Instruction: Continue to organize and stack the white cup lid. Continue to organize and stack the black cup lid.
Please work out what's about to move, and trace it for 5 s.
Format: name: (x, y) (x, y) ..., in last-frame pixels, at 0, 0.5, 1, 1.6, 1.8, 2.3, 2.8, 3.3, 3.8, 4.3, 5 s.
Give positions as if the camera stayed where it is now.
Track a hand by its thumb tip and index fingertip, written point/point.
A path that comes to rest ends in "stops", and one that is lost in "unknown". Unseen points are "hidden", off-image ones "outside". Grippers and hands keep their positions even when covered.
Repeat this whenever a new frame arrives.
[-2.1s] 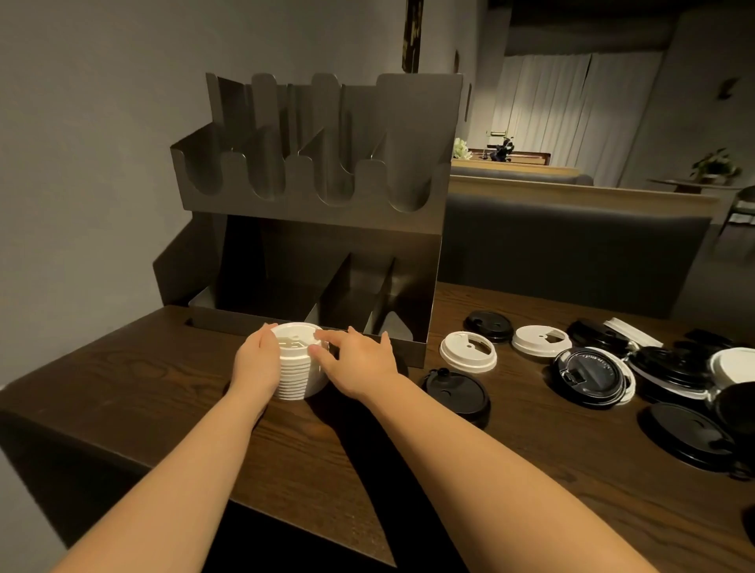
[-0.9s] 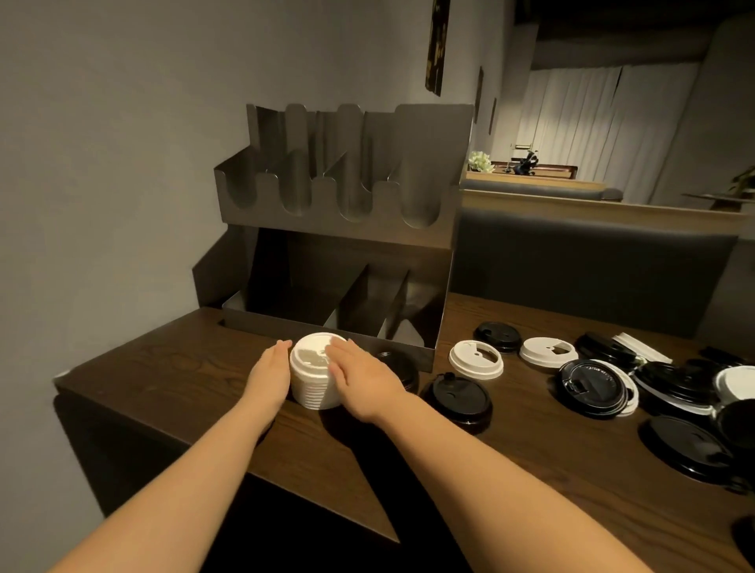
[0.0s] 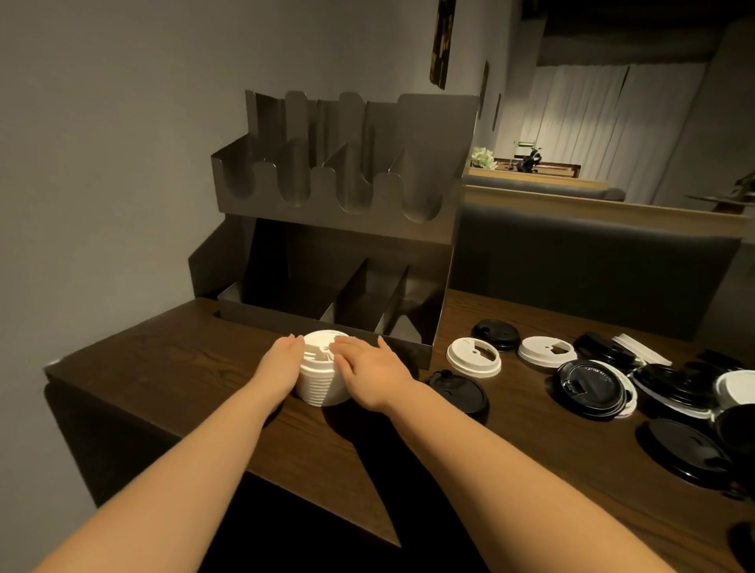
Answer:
black lid with plug tab: hidden hidden outside outside outside (728, 511) (651, 457) (671, 435) (595, 371) (608, 377) (673, 397)
black lid with plug tab: hidden hidden outside outside outside outside outside (714, 441) (604, 373) (619, 380) hidden
black lid with plug tab: hidden hidden hidden hidden hidden hidden hidden (656, 490) (642, 485) (700, 422) (739, 440)
left hand: (300, 336)/(294, 334) (324, 345)/(325, 324) (451, 390)/(451, 338) (746, 532)/(715, 452) outside outside/(705, 454) (699, 509)/(633, 395) (689, 402)/(685, 388) (596, 384)/(596, 371) (604, 357)/(618, 364) (677, 387)/(682, 381)
right hand: (337, 353)/(327, 343) (347, 366)/(340, 332) (450, 380)/(454, 348) (748, 475)/(748, 434) outside outside outside (728, 425)/(710, 380) (663, 499)/(659, 429) (697, 459)/(725, 382) (696, 462)/(738, 392)

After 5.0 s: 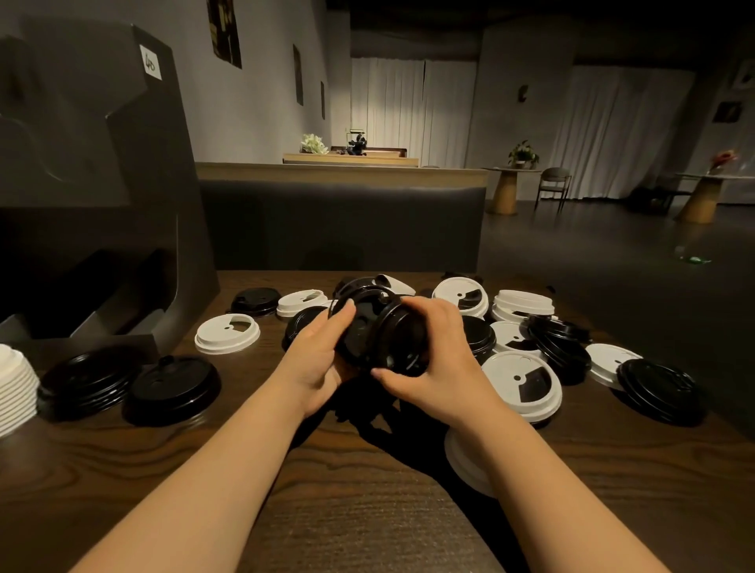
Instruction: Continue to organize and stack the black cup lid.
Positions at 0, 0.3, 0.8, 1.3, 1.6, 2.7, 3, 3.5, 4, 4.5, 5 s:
black lid with plug tab: (360, 317) (362, 306) (385, 314) (385, 331) (387, 329) (334, 307) (361, 312) (367, 331) (359, 330) (356, 308) (348, 302)
black lid with plug tab: (399, 338) (409, 323) (396, 323) (388, 334) (389, 331) (336, 307) (362, 312) (369, 329) (360, 326) hidden hidden
black lid with plug tab: hidden hidden hidden hidden hidden (361, 378) (365, 385) (379, 425) (375, 415) (379, 358) (381, 331)
left hand: (357, 306)/(370, 300) (362, 319)/(372, 291) (348, 305)/(397, 314) (383, 341)/(393, 318) (374, 330)/(381, 315) (323, 294)/(316, 302) (348, 292)/(330, 309) (346, 318)/(355, 330) (339, 315)/(340, 327) (333, 310)/(369, 314) (325, 300)/(354, 301)
right hand: (374, 370)/(395, 296) (412, 307)/(412, 295) (409, 314)/(426, 344) (396, 329)/(422, 330) (410, 320)/(415, 311) (384, 386)/(366, 374) (373, 381)/(382, 382) (361, 391)/(386, 374) (358, 440)/(377, 373) (371, 390)/(403, 284) (404, 338)/(407, 297)

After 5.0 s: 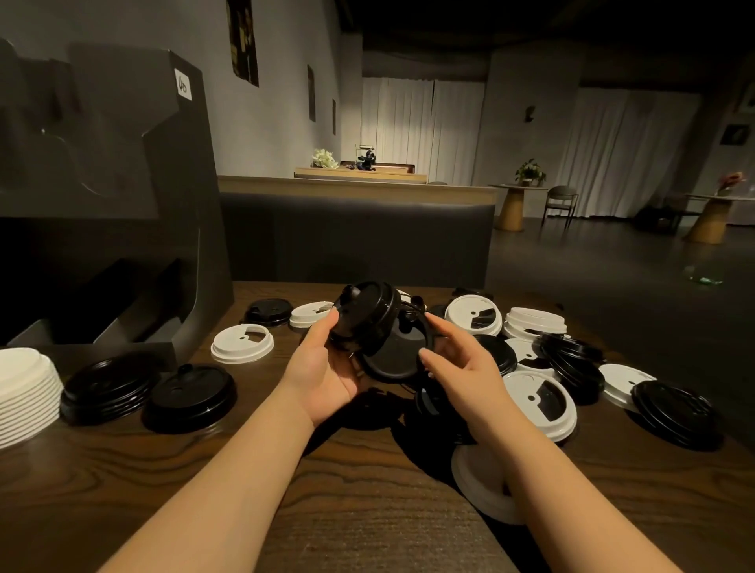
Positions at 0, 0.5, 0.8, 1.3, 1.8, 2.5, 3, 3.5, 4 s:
stack of black lids with plug tabs: (190, 398) (190, 398) (190, 398) (190, 398) (190, 398) (190, 398) (206, 395) (268, 399) (278, 413)
black lid with plug tab: (365, 315) (378, 333) (388, 333) (393, 339) (401, 346) (329, 338) (289, 362) (316, 358) hidden
black lid with plug tab: (396, 345) (448, 313) (415, 342) (407, 345) (405, 348) (330, 338) (290, 360) (320, 352) (272, 392)
left hand: (342, 312)/(369, 314) (371, 323)/(380, 318) (371, 322)/(398, 322) (372, 326)/(400, 323) (392, 341)/(404, 331) (312, 332)/(312, 327) (234, 392)/(218, 353) (281, 429)/(237, 358) (286, 437)/(237, 355)
right hand: (419, 352)/(423, 312) (480, 318)/(479, 293) (440, 331)/(437, 303) (418, 347)/(430, 306) (411, 353)/(431, 301) (349, 335)/(359, 302) (310, 356)/(322, 340) (345, 361)/(335, 367) (282, 376)/(296, 364)

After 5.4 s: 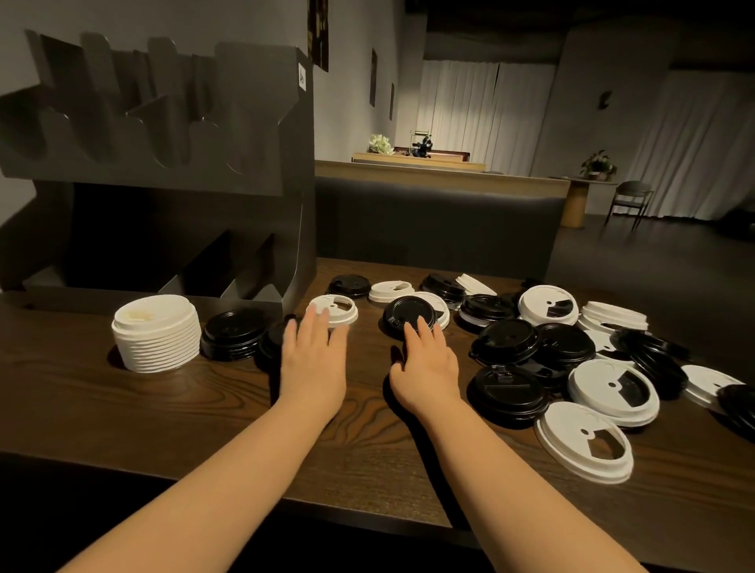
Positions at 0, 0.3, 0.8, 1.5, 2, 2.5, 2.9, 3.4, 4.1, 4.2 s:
glossy black flip-tab lid: (408, 317) (408, 317) (384, 301) (380, 316) (392, 318) (438, 316) (462, 325) (459, 343) (471, 334) (471, 337)
glossy black flip-tab lid: (508, 393) (508, 393) (508, 393) (501, 380) (496, 370) (473, 351) (484, 334) (496, 333) (477, 333) (478, 336)
left hand: (335, 354)/(343, 313) (379, 352)/(390, 310) (417, 326)/(387, 289) (402, 326)/(373, 290) (410, 316)/(399, 317) (415, 295)/(434, 302) (449, 333)/(458, 300) (452, 319)/(468, 323) (472, 332)/(473, 316) (470, 329)/(476, 321)
right hand: (400, 356)/(410, 316) (402, 356)/(409, 328) (405, 367)/(407, 344) (456, 356)/(471, 362) (495, 315)/(501, 347) (488, 337)/(488, 319) (504, 325)/(498, 319) (513, 321)/(511, 306) (487, 328)/(491, 310) (486, 331)/(484, 316)

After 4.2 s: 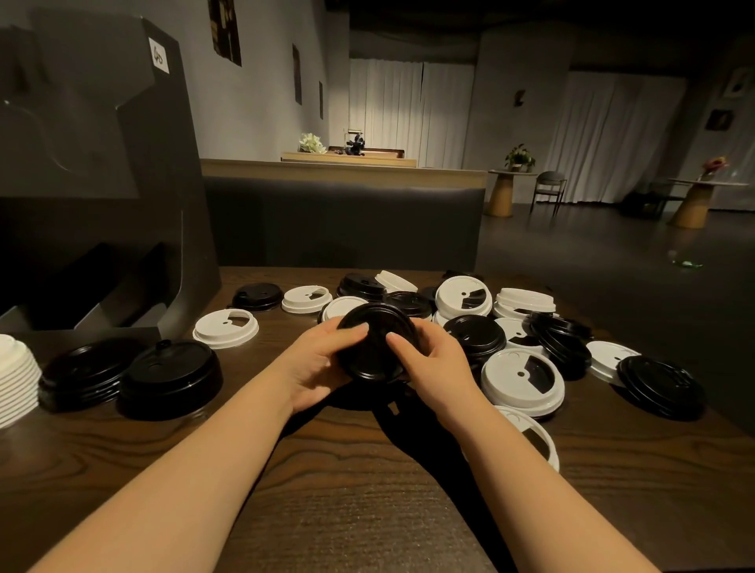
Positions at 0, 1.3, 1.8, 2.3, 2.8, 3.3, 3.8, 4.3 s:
glossy black flip-tab lid: (376, 341) (349, 321) (379, 325) (386, 329) (360, 315) (382, 335) (377, 349) (316, 340)
glossy black flip-tab lid: (379, 341) (351, 321) (354, 318) (358, 316) (361, 313) hidden hidden hidden
glossy black flip-tab lid: (474, 337) (433, 355) (404, 330) (403, 334) (414, 307) (391, 335) (379, 348) (320, 337)
left hand: (370, 334)/(380, 324) (352, 323)/(346, 307) (377, 324)/(394, 317) (376, 323)/(397, 319) (339, 302)/(372, 306) (357, 314)/(388, 319) (370, 334)/(376, 324) (310, 328)/(308, 316)
right hand: (388, 334)/(389, 317) (398, 353)/(423, 362) (389, 319)/(413, 290) (408, 301)/(409, 320) (433, 308)/(414, 323) (415, 316)/(413, 305) (393, 338)/(401, 309) (333, 344)/(335, 322)

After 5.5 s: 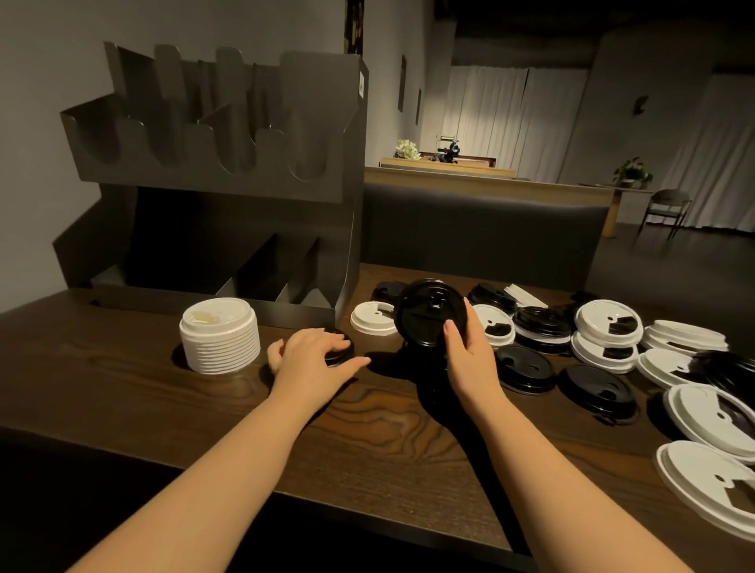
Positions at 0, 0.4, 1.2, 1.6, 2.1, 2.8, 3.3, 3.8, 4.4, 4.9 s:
ribbed stack of glossy black lids: (316, 352) (365, 366) (390, 410) (384, 407) (381, 385) (296, 337) stops
stack of black lids with plug tabs: (440, 355) (440, 355) (440, 355) (440, 355) (440, 355) (383, 357) (373, 355) (356, 351) stops
glossy black flip-tab lid: (431, 314) (429, 314) (392, 372) (386, 373) (381, 364) hidden hidden hidden hidden hidden
black lid with plug tab: (524, 367) (524, 367) (524, 367) (524, 367) (524, 367) (524, 367) (524, 367) (511, 350) (491, 344) (471, 352)
black lid with plug tab: (597, 391) (597, 391) (597, 391) (597, 391) (597, 391) (597, 391) (597, 391) (597, 391) (584, 386) (530, 378)
left hand: (365, 352)/(350, 337) (384, 389)/(347, 321) (388, 419)/(386, 336) (374, 359)/(384, 343) (396, 380)/(389, 369) (344, 362)/(359, 320) (371, 366)/(395, 330) (501, 346)/(490, 320) (500, 334)/(479, 327) (472, 318)/(465, 324)
right hand: (446, 318)/(459, 293) (445, 323)/(458, 294) (419, 350)/(413, 351) (409, 347)/(400, 364) (401, 360)/(392, 352) (409, 392)/(382, 343) (451, 374)/(475, 338) (497, 367)/(522, 354) (548, 381)/(550, 367) (518, 383)/(521, 373)

